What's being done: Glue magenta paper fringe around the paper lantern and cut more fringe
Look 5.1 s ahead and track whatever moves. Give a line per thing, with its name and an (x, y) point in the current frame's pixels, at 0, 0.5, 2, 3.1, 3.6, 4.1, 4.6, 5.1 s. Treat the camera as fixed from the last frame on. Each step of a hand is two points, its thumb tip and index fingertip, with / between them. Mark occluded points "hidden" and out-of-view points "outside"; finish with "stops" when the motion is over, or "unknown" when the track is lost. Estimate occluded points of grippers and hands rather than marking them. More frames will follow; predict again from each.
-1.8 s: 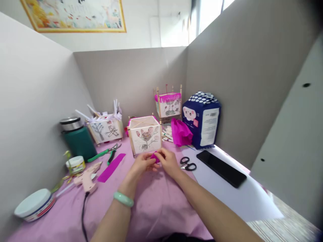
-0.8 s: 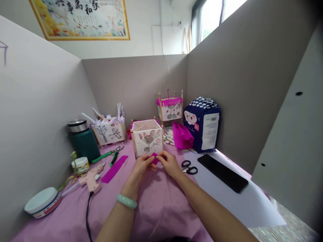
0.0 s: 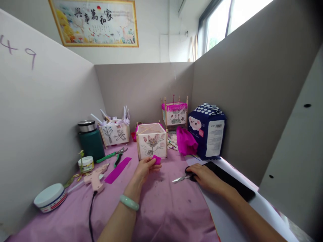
black-handled scissors: (186, 177) (171, 158) (171, 168) stops
right hand: (196, 176)/(187, 173) (173, 163)/(170, 154) (170, 175)/(166, 166) stops

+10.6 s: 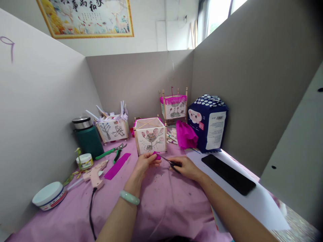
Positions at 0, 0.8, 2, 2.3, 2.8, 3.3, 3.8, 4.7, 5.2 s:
left hand: (158, 155)/(158, 156) (153, 152)/(153, 153) (156, 154)/(156, 155) (155, 153)/(156, 155) (155, 153)/(155, 154) (157, 154)/(157, 155) (157, 154)/(157, 155) (156, 155)/(157, 156) (151, 152)/(152, 152)

